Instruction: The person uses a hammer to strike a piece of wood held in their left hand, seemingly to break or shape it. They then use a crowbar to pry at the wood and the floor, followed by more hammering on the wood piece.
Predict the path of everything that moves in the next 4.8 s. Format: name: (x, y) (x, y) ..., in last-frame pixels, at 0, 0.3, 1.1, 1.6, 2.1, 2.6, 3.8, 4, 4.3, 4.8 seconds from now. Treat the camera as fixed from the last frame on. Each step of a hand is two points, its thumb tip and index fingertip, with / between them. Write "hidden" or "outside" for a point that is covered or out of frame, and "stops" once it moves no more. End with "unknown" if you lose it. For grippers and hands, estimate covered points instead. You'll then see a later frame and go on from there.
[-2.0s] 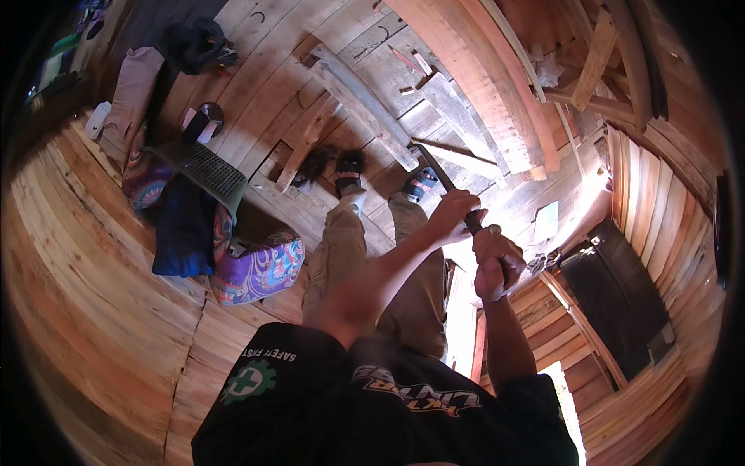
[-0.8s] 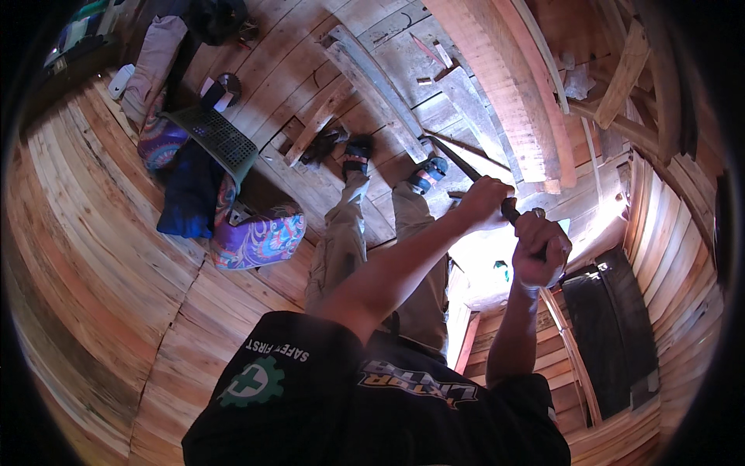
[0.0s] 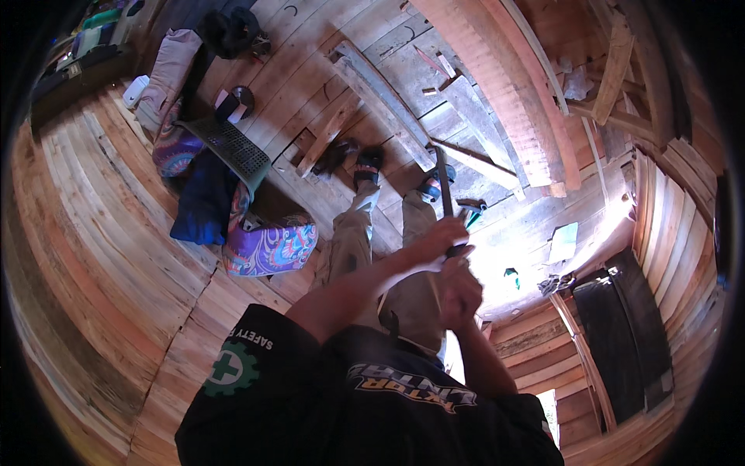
dark ribbed steel crowbar: (448, 210) (433, 212) (490, 181) (508, 170) (500, 175) (505, 171) (528, 159) (528, 160) (486, 191) (509, 178)
left hand: (469, 251)/(460, 246) (446, 259)/(441, 257) (525, 218)/(522, 213) (547, 204)/(537, 199) (536, 218)/(531, 210) (545, 206)/(537, 201) (574, 177)/(567, 175) (570, 187)/(567, 179) (521, 234)/(513, 231) (540, 232)/(543, 217)
right hand: (444, 286)/(442, 283) (418, 300)/(414, 296) (541, 231)/(533, 246) (589, 195)/(581, 210) (574, 222)/(561, 234) (581, 207)/(572, 218) (602, 179)/(600, 195) (623, 175)/(615, 185) (536, 271)/(525, 283) (597, 229)/(585, 237)

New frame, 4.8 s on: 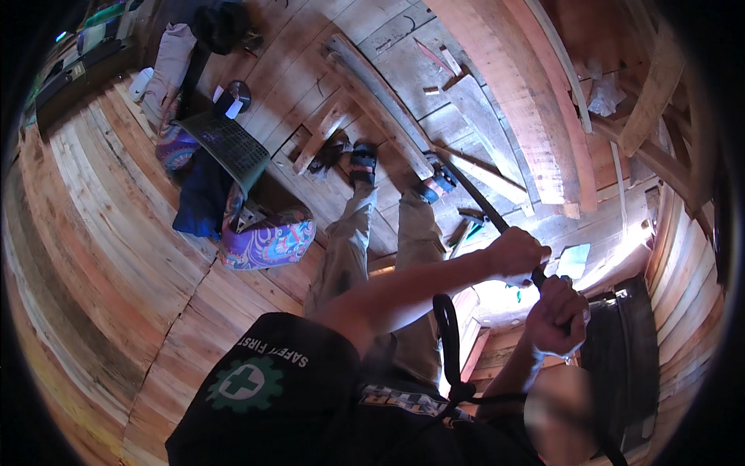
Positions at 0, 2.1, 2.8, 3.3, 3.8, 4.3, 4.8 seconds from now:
dark ribbed steel crowbar: (495, 219) (487, 223) (468, 237) (504, 220) (522, 203) (442, 270) (509, 207)
left hand: (526, 281)/(533, 265) (528, 260)/(522, 253) (500, 286)/(499, 277) (545, 262)/(544, 248) (567, 232)/(564, 222) (446, 315)/(453, 310) (552, 236)/(555, 220)
right hand: (580, 316)/(564, 320) (573, 314)/(550, 316) (519, 342)/(501, 344) (602, 291)/(582, 299) (628, 252)/(613, 262) (443, 366)/(435, 361) (613, 259)/(596, 270)

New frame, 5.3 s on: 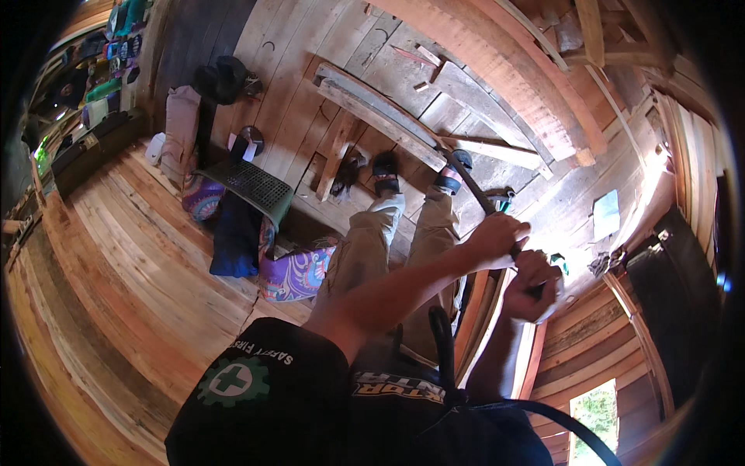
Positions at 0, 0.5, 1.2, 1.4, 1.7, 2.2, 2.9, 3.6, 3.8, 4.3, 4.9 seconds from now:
dark ribbed steel crowbar: (485, 206) (464, 217) (497, 140) (503, 143) (516, 117) (500, 188) (519, 125) (484, 205) (485, 205) (511, 122) (501, 141)
left hand: (521, 244)/(516, 241) (486, 265)/(496, 252) (545, 171)/(538, 157) (550, 171)/(540, 166) (567, 122)/(551, 123) (517, 234)/(522, 225) (565, 137)/(561, 130) (503, 260)/(504, 252) (508, 258)/(506, 251) (558, 127)/(558, 120) (545, 165)/(538, 154)
right hand: (554, 280)/(537, 285) (506, 293)/(493, 303) (591, 135)/(578, 151) (598, 152)/(584, 168) (602, 81)/(595, 95) (559, 246)/(545, 261) (614, 94)/(608, 108) (529, 291)/(511, 297) (532, 282)/(518, 289) (607, 80)/(595, 84) (594, 135)/(574, 154)

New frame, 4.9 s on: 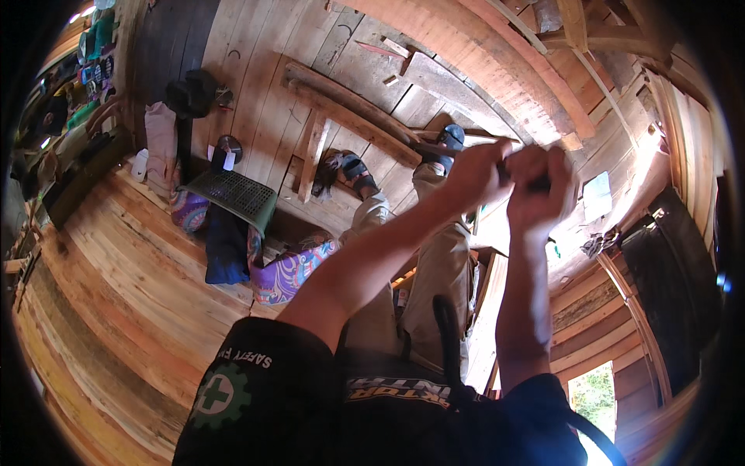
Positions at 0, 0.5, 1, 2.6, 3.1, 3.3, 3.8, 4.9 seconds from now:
dark ribbed steel crowbar: (458, 155) (495, 113) hidden (455, 45) (461, 151) (465, 123) (501, 122) (363, 166)
left hand: (513, 172)/(505, 160) (551, 102)/(550, 94) (527, 37)/(522, 21) (466, 57)/(450, 41) (404, 215)/(392, 207) (410, 185)/(395, 184) (417, 151)/(399, 158) (390, 127)/(402, 130)
right hand: (563, 152)/(537, 174) (597, 60)/(592, 70) outside outside (558, 181)/(541, 202) (581, 210)/(560, 218) (618, 247)/(596, 230) (354, 301)/(353, 306)

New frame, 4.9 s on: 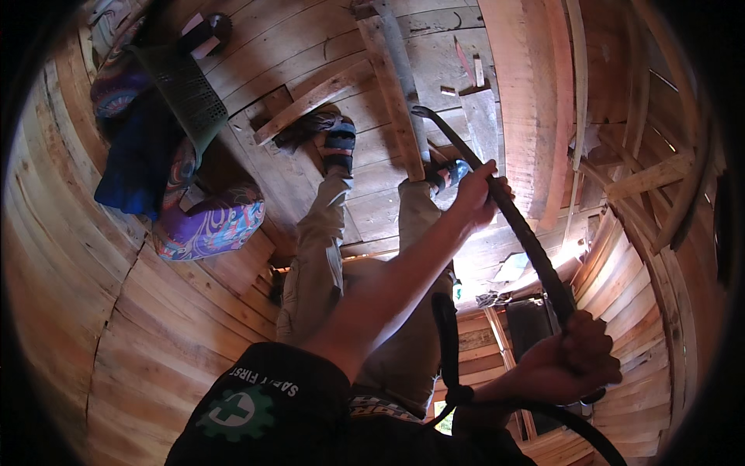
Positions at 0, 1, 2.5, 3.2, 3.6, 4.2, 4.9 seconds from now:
dark ribbed steel crowbar: (506, 206) (501, 202) (457, 206) (434, 185) (445, 192) (442, 203) (434, 194)
light brown wooden beam: (393, 96) (393, 96) (393, 96) (393, 96) (391, 114) stops
left hand: (491, 162)/(495, 171) (488, 173)/(489, 178) (469, 208)/(460, 207) (437, 171)/(423, 160) (415, 159)/(387, 151) stops
right hand: (613, 364)/(581, 367) (574, 302)/(566, 297) (502, 308)/(507, 300) (490, 265)/(490, 263) (493, 274)/(497, 274) (481, 317)/(488, 322) (476, 281)/(479, 287)

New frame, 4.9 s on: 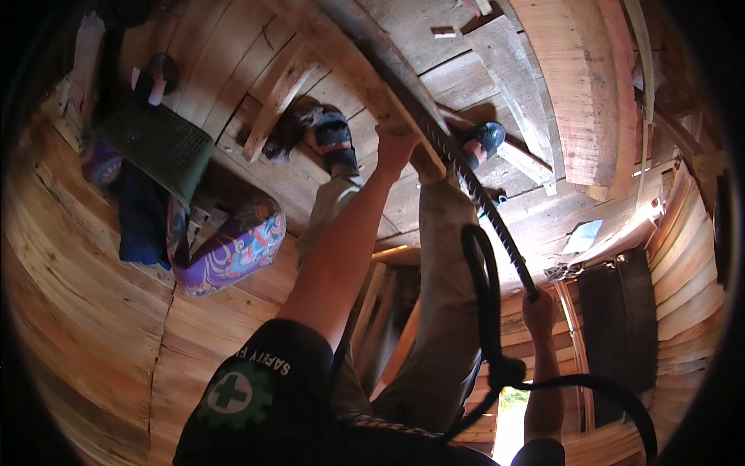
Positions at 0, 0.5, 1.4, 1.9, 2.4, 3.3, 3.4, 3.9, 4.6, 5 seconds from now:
dark ribbed steel crowbar: (468, 177) (461, 146) (477, 150) (465, 166) (457, 138) (469, 170) (454, 153) (432, 124) (402, 153) (422, 228)
light brown wooden beam: (368, 85) (367, 88) (362, 97) (366, 95) (361, 100) (360, 108) (352, 104) (284, 139) (187, 231) (225, 274)
left hand: (421, 140)/(396, 128) (417, 146)/(395, 131) (422, 142)/(394, 134) (424, 147)/(394, 140) (415, 153)/(387, 145) (419, 151)/(388, 145) (414, 154)/(383, 149) (305, 186)/(306, 169) (190, 233)/(228, 235) (229, 249)/(257, 263)
right hand: (528, 292)/(533, 297) (529, 241)/(532, 246) (540, 313)/(554, 327) (518, 273)/(524, 279) (517, 241)/(522, 247) (512, 287)/(521, 296) (511, 271)/(518, 281) (502, 237)/(507, 242) (447, 300)/(456, 298) (425, 363)/(431, 370)

